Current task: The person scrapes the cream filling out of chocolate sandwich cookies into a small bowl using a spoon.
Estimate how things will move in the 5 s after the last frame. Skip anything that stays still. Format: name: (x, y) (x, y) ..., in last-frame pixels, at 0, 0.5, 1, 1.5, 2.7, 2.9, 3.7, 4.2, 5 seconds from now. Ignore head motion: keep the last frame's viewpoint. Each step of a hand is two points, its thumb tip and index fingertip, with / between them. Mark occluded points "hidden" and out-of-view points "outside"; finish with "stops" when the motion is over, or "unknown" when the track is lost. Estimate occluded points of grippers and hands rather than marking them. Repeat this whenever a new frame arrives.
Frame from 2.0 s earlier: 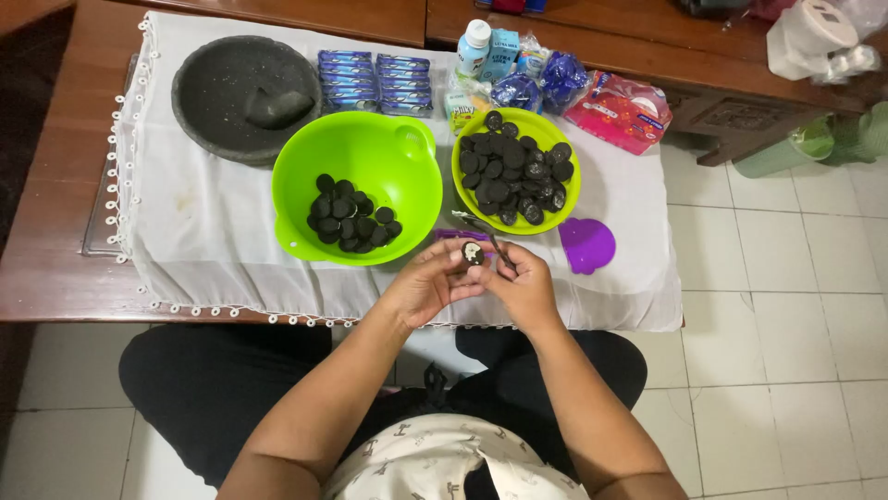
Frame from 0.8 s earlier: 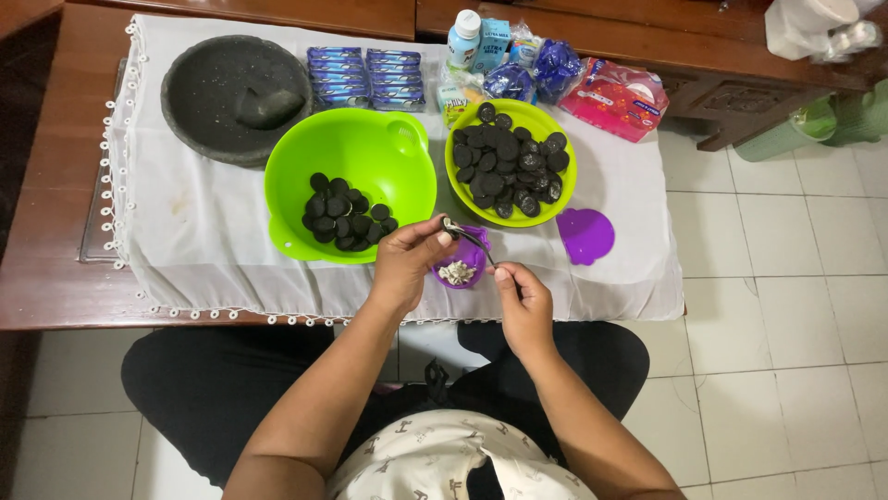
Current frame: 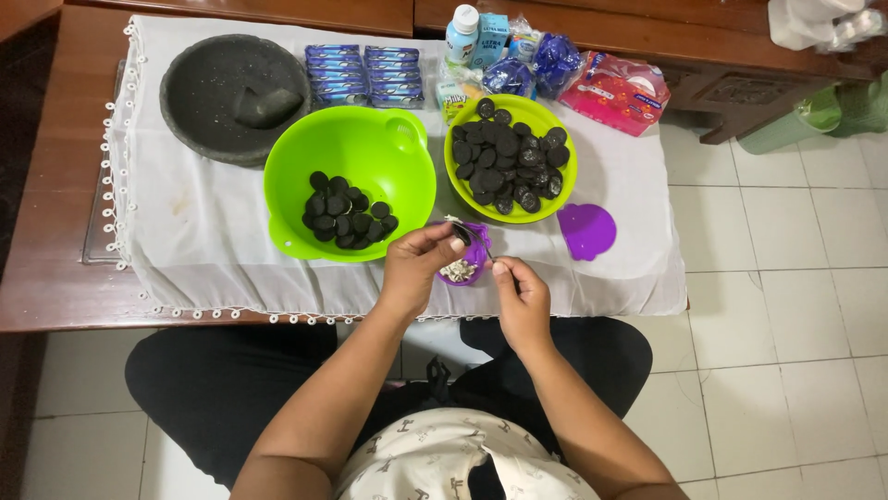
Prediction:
metal spoon: (484, 250) (493, 250) (504, 252) (485, 260) (496, 273) (498, 274) (489, 264) (483, 268) (493, 274)
chocolate cookie half with cream: (459, 233) (460, 234) (471, 256) (472, 259) (450, 268) (444, 265) (473, 259) hidden hidden
left hand: (456, 244)/(455, 227) (455, 244)/(456, 225) (467, 263)/(470, 237) (470, 265)/(472, 257) (455, 275)/(451, 261) (452, 275)/(446, 259) (477, 260)/(476, 262) (473, 254)/(472, 259) (464, 244)/(458, 238)
right hand: (498, 266)/(489, 265) (502, 269)/(492, 271) (515, 269)/(505, 274) (500, 278)/(490, 287) (513, 285)/(512, 284) (513, 288)/(513, 285) (499, 292)/(489, 280) (493, 296)/(483, 286) (503, 304)/(496, 296)

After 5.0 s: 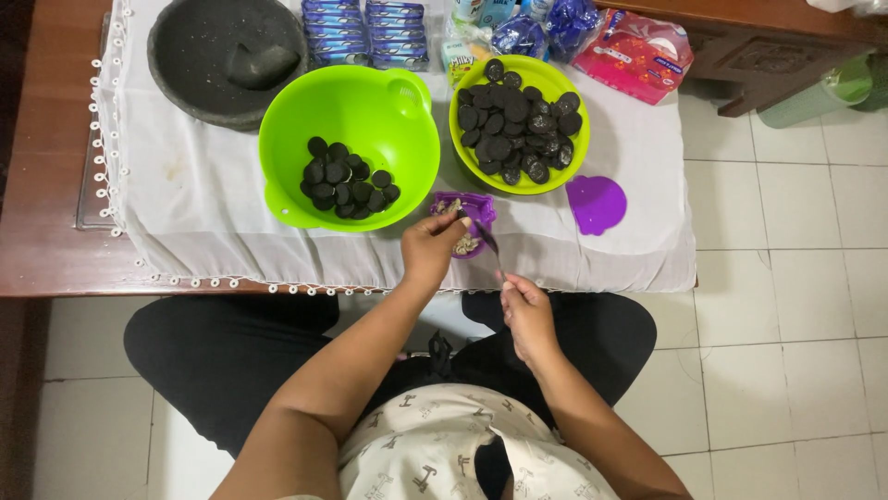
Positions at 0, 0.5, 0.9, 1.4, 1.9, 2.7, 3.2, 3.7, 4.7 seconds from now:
chocolate cookie half with cream: hidden (478, 232) (478, 235) (470, 236) (452, 242) stops
left hand: (465, 222)/(460, 216) (478, 242)/(478, 229) (479, 243)/(478, 236) (469, 240)/(471, 236) (459, 251)/(450, 232) (455, 252)/(450, 231) (459, 248)/(449, 235) (461, 251)/(455, 238) (456, 244)/(451, 238)
right hand: (506, 285)/(498, 276) (511, 265)/(498, 271) (508, 275)/(497, 280) (508, 285)/(497, 291) (524, 274)/(522, 263) (523, 268)/(520, 258) (504, 277)/(501, 269) (499, 275)/(494, 267) (518, 268)/(509, 266)

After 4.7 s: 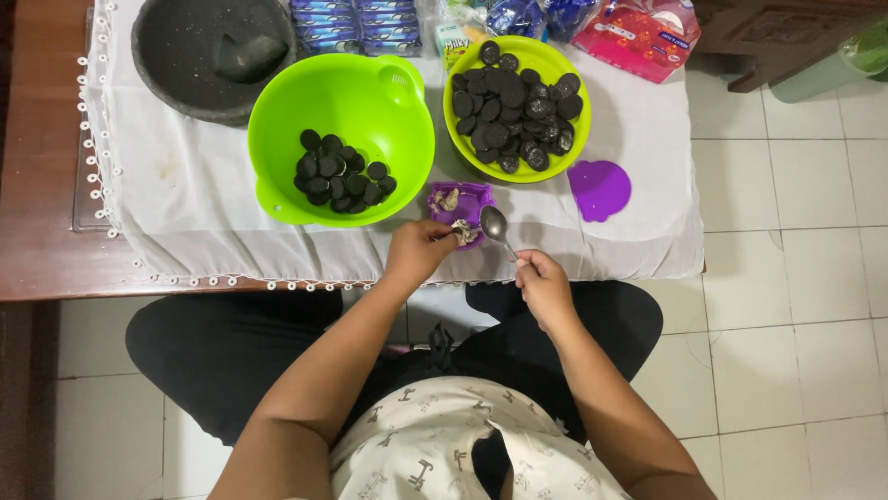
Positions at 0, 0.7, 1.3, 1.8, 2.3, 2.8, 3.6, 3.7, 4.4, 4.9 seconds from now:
metal spoon: (506, 244) (491, 236) (510, 204) (569, 101) (542, 196) (459, 190) (586, 122) (580, 121) (474, 249) (476, 250)
chocolate cookie half with cream: (452, 232) (459, 224) (482, 222) hidden hidden hidden hidden hidden hidden hidden
chocolate sandwich cookie: hidden hidden hidden hidden hidden (442, 210) (432, 228) (432, 230) (439, 221) (449, 225)
left hand: (456, 238)/(451, 232) (448, 218)/(456, 225) (461, 221)/(468, 224) (345, 169)/(337, 157) (363, 157)/(358, 142) (429, 208)/(433, 205) (425, 230)/(433, 223) (424, 231)/(430, 225) (437, 234)/(432, 211) (444, 237)/(443, 218)
right hand: (519, 262)/(510, 259) (504, 255)/(496, 255) (498, 226)/(499, 225) (559, 124)/(563, 118) (535, 222)/(522, 224) (448, 229)/(447, 213) (558, 147)/(558, 151) (553, 141)/(553, 144) (489, 274)/(476, 275) (488, 267)/(477, 268)

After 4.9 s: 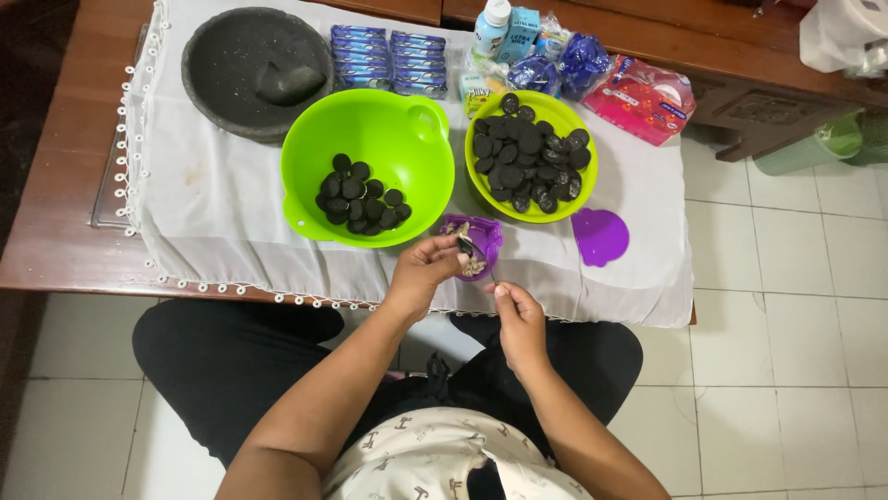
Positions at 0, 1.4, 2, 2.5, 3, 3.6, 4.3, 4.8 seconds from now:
metal spoon: (488, 274) (507, 254) (508, 251) (509, 233) (495, 246) (526, 230) (592, 233) (523, 229)
chocolate sandwich cookie: hidden hidden hidden (461, 237) (472, 256) (491, 250) (551, 247) (494, 250)
left hand: (460, 258)/(460, 240) (355, 196)/(349, 176) (348, 193)/(338, 183) (450, 230)/(459, 228) (470, 257)/(471, 252) (472, 261)/(478, 256) (496, 166)/(490, 146) (488, 269)/(491, 227)
right hand: (498, 290)/(488, 291) (550, 284)/(540, 241) (508, 275)/(507, 257) (483, 265)/(484, 250) (480, 270)/(479, 259) (508, 252)/(502, 252) (568, 250)/(563, 253) (508, 249)/(507, 262)

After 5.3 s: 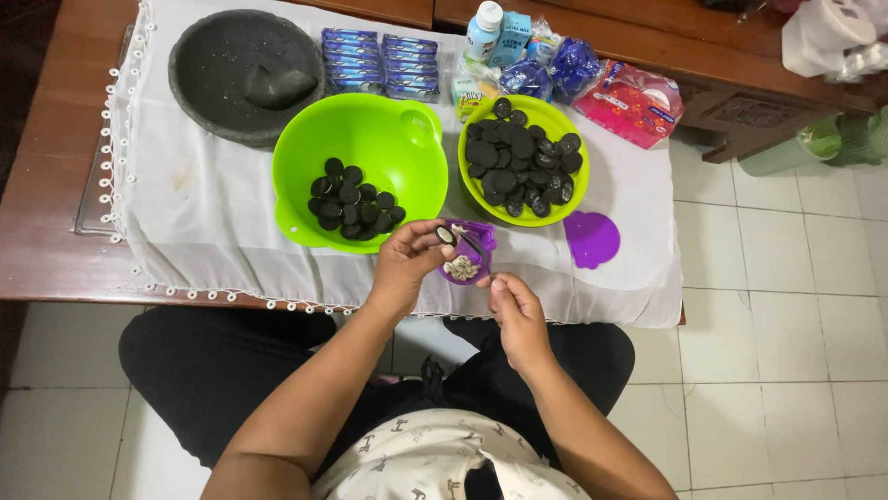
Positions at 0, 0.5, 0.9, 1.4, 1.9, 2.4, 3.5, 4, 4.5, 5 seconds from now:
metal spoon: (486, 261) (488, 276) (495, 270) (496, 274) (507, 270) (490, 275) (499, 276) (513, 271) (590, 231) (606, 160)
chocolate sandwich cookie: (445, 235) (464, 251) (470, 251) (476, 251) (480, 268) (474, 263) (446, 266) (452, 255) (553, 126) hidden
left hand: (447, 251)/(442, 225) (462, 267)/(462, 245) (469, 268)/(467, 246) (473, 267)/(472, 244) (476, 285)/(481, 250) (476, 271)/(478, 266) (452, 277)/(446, 262) (449, 254)/(453, 251) (557, 135)/(554, 119) (483, 183)/(456, 173)
right hand: (495, 284)/(482, 286) (498, 297)/(485, 301) (506, 296)/(492, 301) (508, 297)/(494, 301) (515, 288)/(502, 298) (506, 295)/(496, 307) (522, 298)/(514, 288) (524, 293)/(518, 287) (583, 249)/(574, 246) (587, 172)/(590, 173)

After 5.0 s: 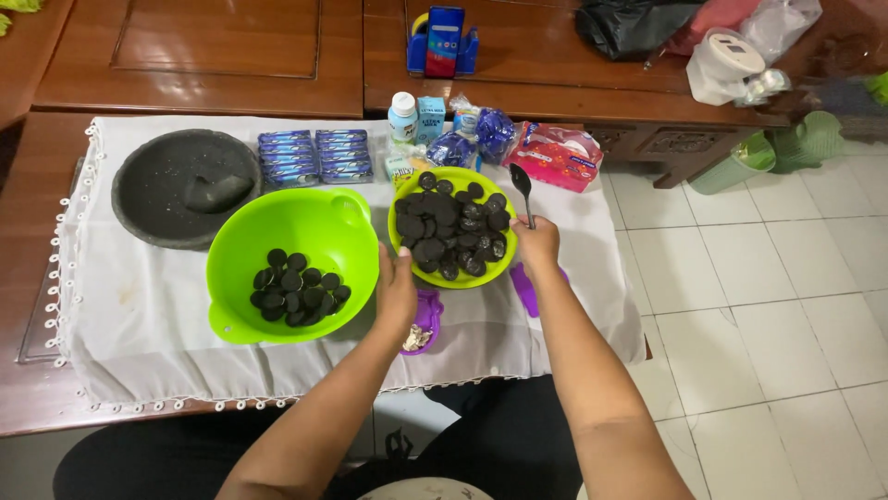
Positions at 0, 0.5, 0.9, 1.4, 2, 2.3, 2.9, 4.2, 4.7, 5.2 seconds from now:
metal spoon: (527, 204) (511, 271) (542, 218) (514, 283) (485, 314) (483, 314) (468, 316) (387, 248) (352, 268) (354, 281)
chocolate sandwich cookie: hidden hidden hidden hidden hidden hidden hidden (332, 288) (311, 276) (320, 286)
chocolate cookie half with cream: hidden hidden hidden hidden hidden hidden hidden (350, 273) (333, 300) (324, 312)
left hand: (403, 250)/(383, 244) (411, 140)/(411, 144) (397, 197)/(386, 186) (395, 172)/(388, 162) (335, 269)/(332, 266) (332, 282)/(328, 274) (318, 281)/(321, 276) (328, 300)/(333, 283) (295, 284)/(314, 268) (315, 297)/(312, 277)
right hand: (512, 218)/(517, 218) (486, 280)/(488, 288) (524, 230)/(525, 236) (484, 296)/(482, 300) (465, 321)/(462, 322) (461, 323)/(458, 324) (449, 328)/(447, 327) (364, 276)/(365, 275) (347, 289)/(344, 294) (377, 297)/(380, 294)

